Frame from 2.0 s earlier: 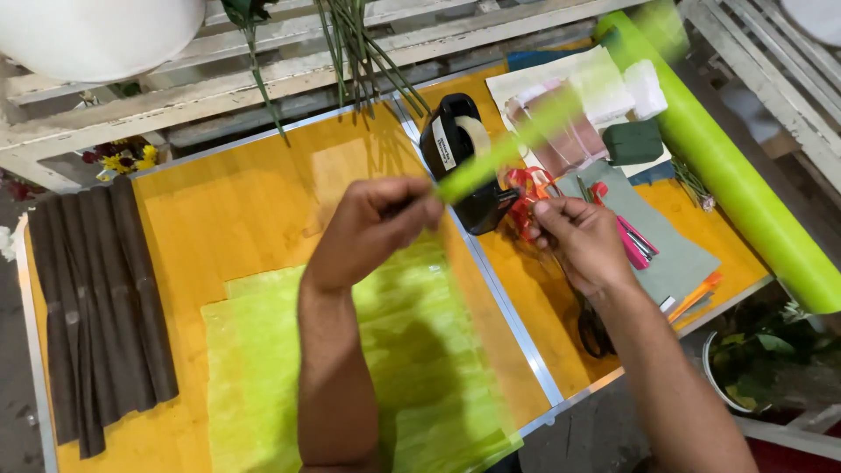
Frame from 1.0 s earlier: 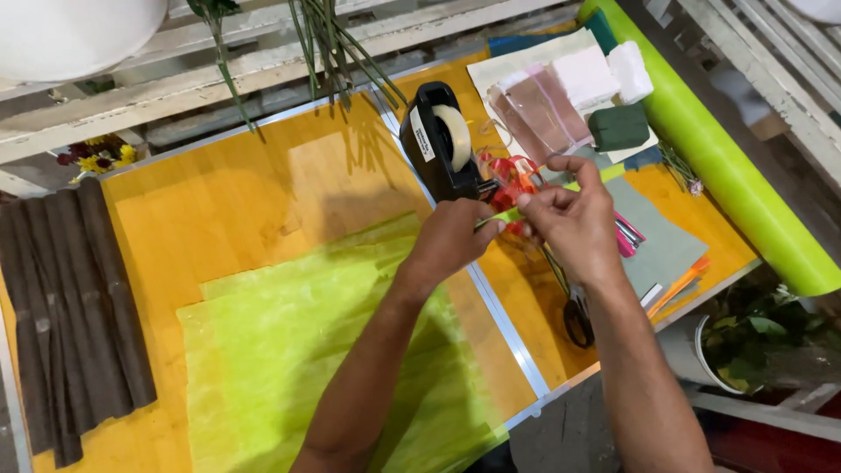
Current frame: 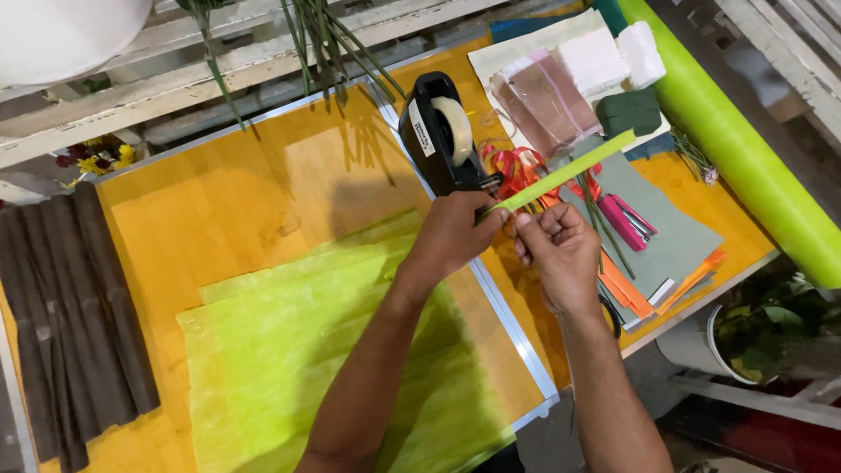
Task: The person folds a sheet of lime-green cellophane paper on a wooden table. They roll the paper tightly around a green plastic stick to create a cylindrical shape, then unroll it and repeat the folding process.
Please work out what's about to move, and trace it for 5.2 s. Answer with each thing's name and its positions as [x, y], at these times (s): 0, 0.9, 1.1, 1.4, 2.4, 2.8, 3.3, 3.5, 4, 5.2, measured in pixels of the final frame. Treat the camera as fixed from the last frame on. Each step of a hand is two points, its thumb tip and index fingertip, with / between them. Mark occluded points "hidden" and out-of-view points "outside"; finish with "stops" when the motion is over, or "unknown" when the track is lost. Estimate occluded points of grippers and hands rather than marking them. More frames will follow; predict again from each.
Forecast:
rolled lime-green paper tube: [515, 201] [521, 198] [518, 198] [514, 196] [515, 196] [516, 196] [524, 192] [520, 195] [527, 215] [522, 213]
left hand: [501, 208]/[499, 219] [505, 206]/[504, 223] [505, 205]/[507, 220] [502, 197]/[511, 215] [505, 214]/[497, 201] [503, 217]/[498, 202] [497, 216]/[500, 202] [494, 220]/[497, 210] [499, 226]/[494, 224] [485, 233]/[481, 229]
right hand: [524, 217]/[545, 230] [521, 218]/[531, 208] [516, 216]/[519, 210] [511, 210]/[507, 206] [511, 210]/[507, 204] [507, 207]/[519, 189] [502, 187]/[517, 171] [486, 178]/[507, 169] [500, 196]/[522, 188] [485, 190]/[495, 200]

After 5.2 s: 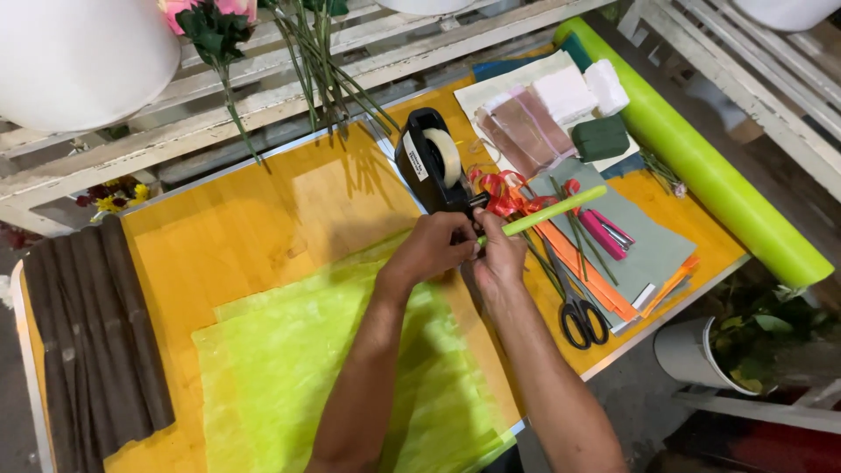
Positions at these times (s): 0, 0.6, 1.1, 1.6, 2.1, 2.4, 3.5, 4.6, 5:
rolled lime-green paper tube: [510, 229] [515, 234] [535, 262] [495, 344] [442, 451] [415, 443] [328, 402] [248, 424] [230, 438]
left hand: [477, 247]/[473, 244] [485, 254]/[483, 244] [507, 280]/[504, 270] [466, 365]/[470, 344] outside outside/[385, 459] [327, 427]/[320, 392] [243, 432]/[265, 395] [246, 450]/[262, 417]
right hand: [475, 210]/[485, 218] [485, 214]/[488, 222] [590, 249]/[530, 231] [548, 337]/[493, 310] [443, 451]/[410, 389] [444, 423]/[421, 406] [377, 406]/[365, 418] [269, 408]/[266, 414] [261, 435]/[258, 437]

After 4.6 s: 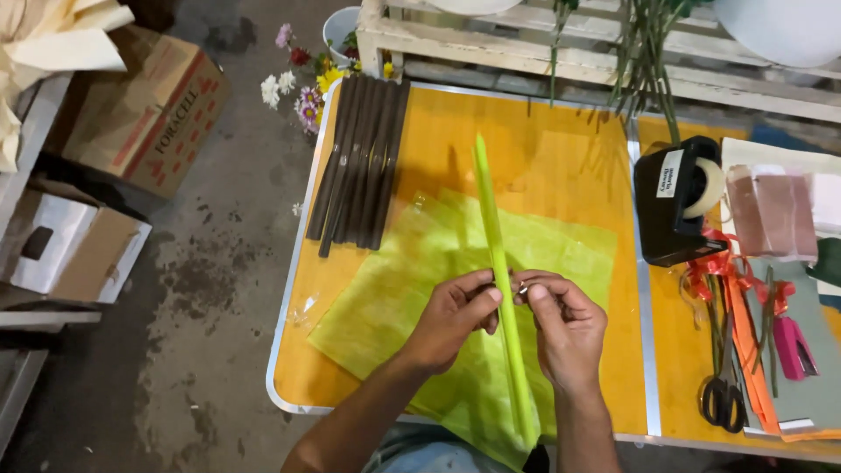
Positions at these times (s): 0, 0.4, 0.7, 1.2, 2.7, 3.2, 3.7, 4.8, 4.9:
rolled lime-green paper tube: [505, 289] [495, 287] [494, 291] [493, 320] [471, 288] [466, 287] [473, 292] [472, 309] [474, 313]
left hand: [502, 292]/[519, 278] [506, 304]/[516, 291] [482, 307]/[499, 296] [484, 378]/[491, 369] [477, 312]/[473, 300] [468, 315]/[469, 302] [467, 317]/[475, 306] [474, 340]/[471, 319] [478, 345]/[475, 323]
right hand: [532, 289]/[525, 291] [517, 302]/[511, 302] [528, 323]/[520, 325] [519, 386]/[509, 381] [489, 306]/[480, 305] [477, 310]/[469, 313] [486, 314]/[475, 310] [554, 303]/[595, 283] [570, 300]/[607, 284]

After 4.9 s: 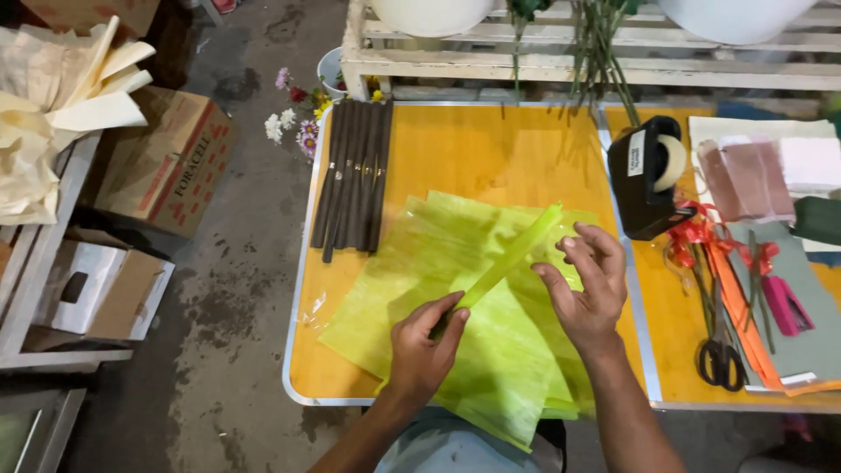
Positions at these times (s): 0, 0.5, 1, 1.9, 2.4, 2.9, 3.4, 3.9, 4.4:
rolled lime-green paper tube: [468, 298] [492, 306] [458, 302] [395, 252] [362, 133] [360, 172] stops
lime-green cellophane sheet: [447, 315] [447, 315] [447, 315] [447, 315] [447, 315] [483, 313] [500, 306] [503, 244] [504, 291]
left hand: [463, 313]/[460, 296] [486, 319]/[484, 300] [452, 315]/[450, 299] [389, 266]/[385, 247] [362, 164]/[361, 150] [392, 312]/[375, 292] [405, 348]/[411, 341] [391, 319]/[404, 305] [408, 351]/[411, 343]
right hand: [541, 264]/[566, 242] [572, 265]/[574, 257] [610, 242]/[612, 242] [653, 313]/[660, 305] [552, 327]/[557, 308] [558, 387]/[568, 345] [611, 397]/[600, 370] [605, 334]/[588, 316] [607, 376]/[589, 363]

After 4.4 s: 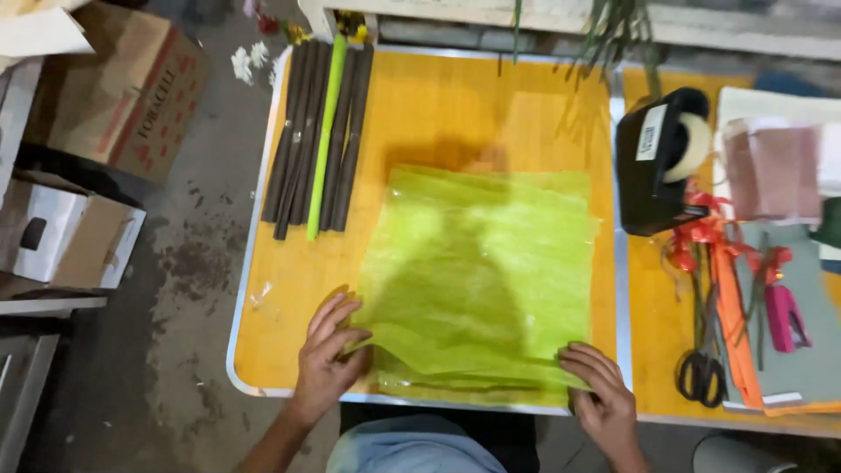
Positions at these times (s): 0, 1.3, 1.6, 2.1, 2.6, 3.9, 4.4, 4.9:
lime-green cellophane sheet: [476, 286] [482, 312] [470, 295] [468, 302] [502, 372] [468, 327] [470, 298] [462, 272]
left hand: [365, 341]/[368, 336] [376, 300]/[360, 263] [377, 290]/[382, 276] [368, 306]/[371, 300] [353, 231]/[352, 218] [339, 354]/[370, 320] [367, 314]/[369, 300] [377, 284]/[353, 257]
right hand: [578, 381]/[561, 365] [601, 288]/[591, 310] [599, 278]/[593, 299] [594, 339]/[603, 366] [715, 244]/[714, 302] [583, 386]/[566, 370] [591, 325]/[594, 307] [586, 287]/[587, 303]

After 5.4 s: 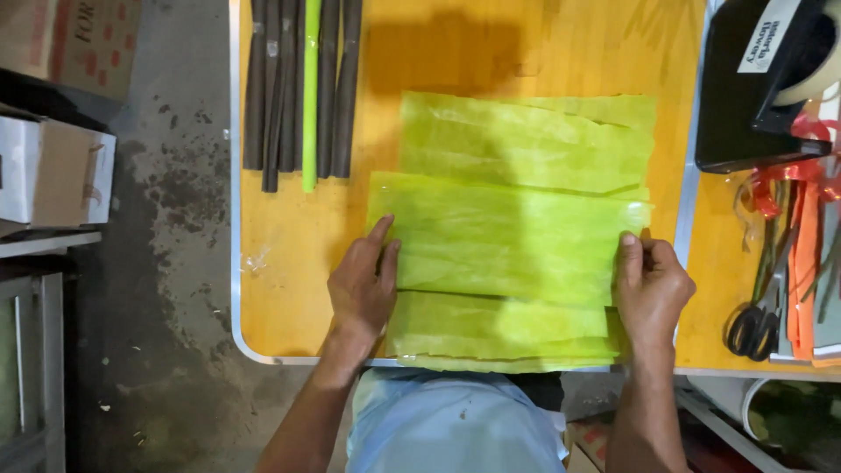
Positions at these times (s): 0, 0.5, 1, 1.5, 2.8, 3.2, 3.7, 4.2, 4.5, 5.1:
lime-green cellophane sheet: [506, 239] [503, 246] [504, 250] [508, 251] [550, 192] [505, 243] [513, 245] [512, 244] [506, 249] [503, 237]
stack of lime-green cellophane sheets: [523, 173] [523, 173] [523, 173] [523, 173] [526, 66] [528, 89] stops
left hand: [394, 246]/[388, 219] [405, 246]/[401, 231] [504, 282]/[502, 232] [510, 298]/[508, 242] [489, 246]/[545, 225] [482, 295]/[527, 263] [410, 200]/[391, 166] [411, 208]/[389, 161] [409, 209]/[409, 194] [381, 196]/[374, 198]
right hand: [631, 239]/[635, 259] [627, 245]/[629, 259] [638, 253]/[646, 247] [530, 311]/[529, 278] [586, 129]/[577, 101] [780, 219]/[777, 192] [588, 244]/[600, 206] [606, 241]/[604, 233] [610, 248]/[598, 239] [593, 221]/[601, 210]

